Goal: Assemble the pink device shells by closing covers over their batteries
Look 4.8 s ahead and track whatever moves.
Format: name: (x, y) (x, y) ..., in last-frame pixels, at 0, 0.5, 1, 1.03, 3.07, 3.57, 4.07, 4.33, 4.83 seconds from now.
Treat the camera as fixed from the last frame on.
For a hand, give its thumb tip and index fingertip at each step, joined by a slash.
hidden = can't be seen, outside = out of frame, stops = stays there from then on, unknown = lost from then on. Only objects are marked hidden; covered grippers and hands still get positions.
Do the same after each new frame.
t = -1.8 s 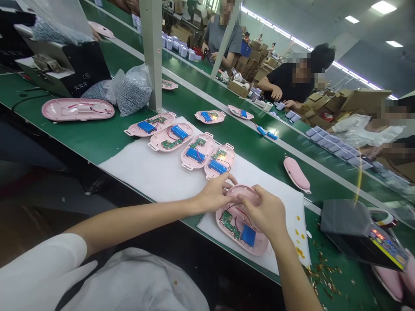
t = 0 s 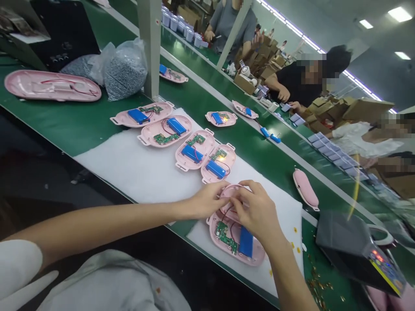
pink shell cover: (235, 202) (233, 197) (236, 201) (236, 203) (333, 204) stops
pink shell base with battery: (221, 118) (221, 118) (221, 118) (221, 118) hidden (238, 238) (238, 242) (235, 245) (235, 243)
pink shell cover: hidden hidden hidden hidden hidden hidden outside (278, 263) (255, 228)
right hand: (236, 197)/(235, 202) (233, 194)/(243, 189) (243, 192)/(245, 200) (243, 193)/(244, 200) unknown

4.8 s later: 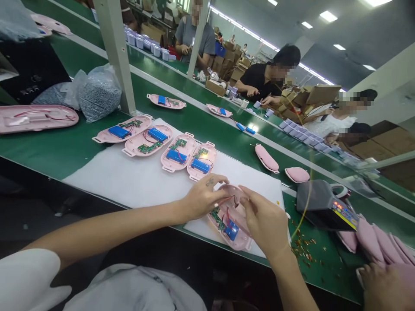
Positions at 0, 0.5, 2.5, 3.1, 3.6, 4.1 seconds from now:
pink shell cover: (235, 204) (235, 200) (226, 202) (228, 196) stops
left hand: (229, 197)/(229, 197) (225, 197)/(226, 186) (224, 191)/(224, 183) (210, 193)/(222, 186) (211, 194)/(222, 188) (219, 189)/(221, 187)
right hand: (248, 198)/(239, 189) (234, 192)/(230, 181) (355, 229)/(347, 234) (222, 187)/(221, 192) (218, 188)/(224, 193) (230, 181)/(233, 183)

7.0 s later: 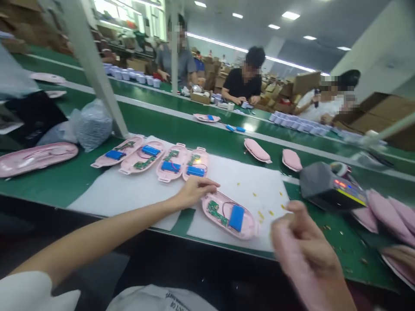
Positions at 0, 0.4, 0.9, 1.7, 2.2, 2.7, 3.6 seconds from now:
pink shell cover: (295, 261) (233, 200) (225, 192) (215, 188) (221, 186) (227, 184) (212, 186)
left hand: (217, 189)/(219, 188) (212, 184)/(215, 186) (215, 186)/(215, 185) (216, 187)/(210, 186) unknown

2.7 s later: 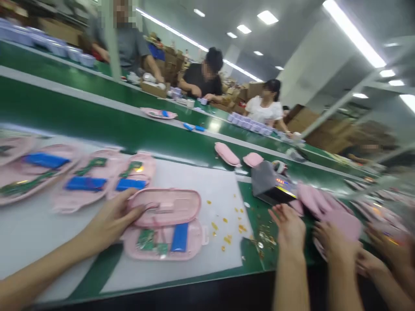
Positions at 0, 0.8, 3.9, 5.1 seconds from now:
pink shell cover: (164, 207) (186, 199) (247, 160) (247, 160)
pink shell base with battery: (132, 176) (132, 176) (173, 216) (169, 218)
pink shell cover: hidden hidden (232, 283) (158, 194)
left hand: (149, 205)/(147, 198) (135, 209)/(138, 209) (159, 197)/(159, 200) (147, 192)/(149, 183)
right hand: (313, 214)/(294, 217) (142, 199)/(155, 202) (226, 227)/(225, 209) (151, 184)/(159, 183)

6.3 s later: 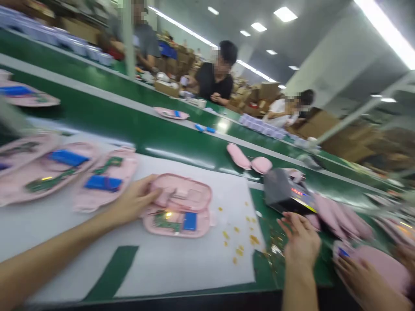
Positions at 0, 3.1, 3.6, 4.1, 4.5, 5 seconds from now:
pink shell cover: (182, 193) (259, 162) stops
pink shell base with battery: (107, 179) hidden hidden (181, 219) (170, 224) (165, 229)
pink shell cover: hidden hidden hidden outside (215, 225) (180, 206)

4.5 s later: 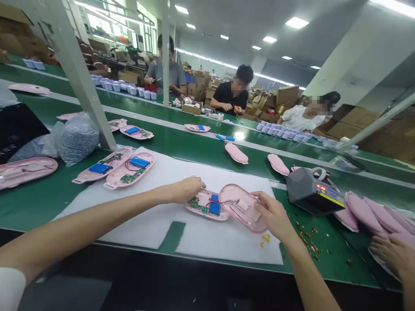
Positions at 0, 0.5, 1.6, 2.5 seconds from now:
pink shell cover: (244, 208) (217, 190) (214, 191) (209, 191)
left hand: (199, 191)/(202, 196) (195, 183)/(198, 182) (201, 186)/(197, 176) (194, 189)/(194, 178)
right hand: (255, 202)/(246, 197) (227, 182)/(221, 180) (223, 182)/(219, 180) (202, 184)/(205, 185)

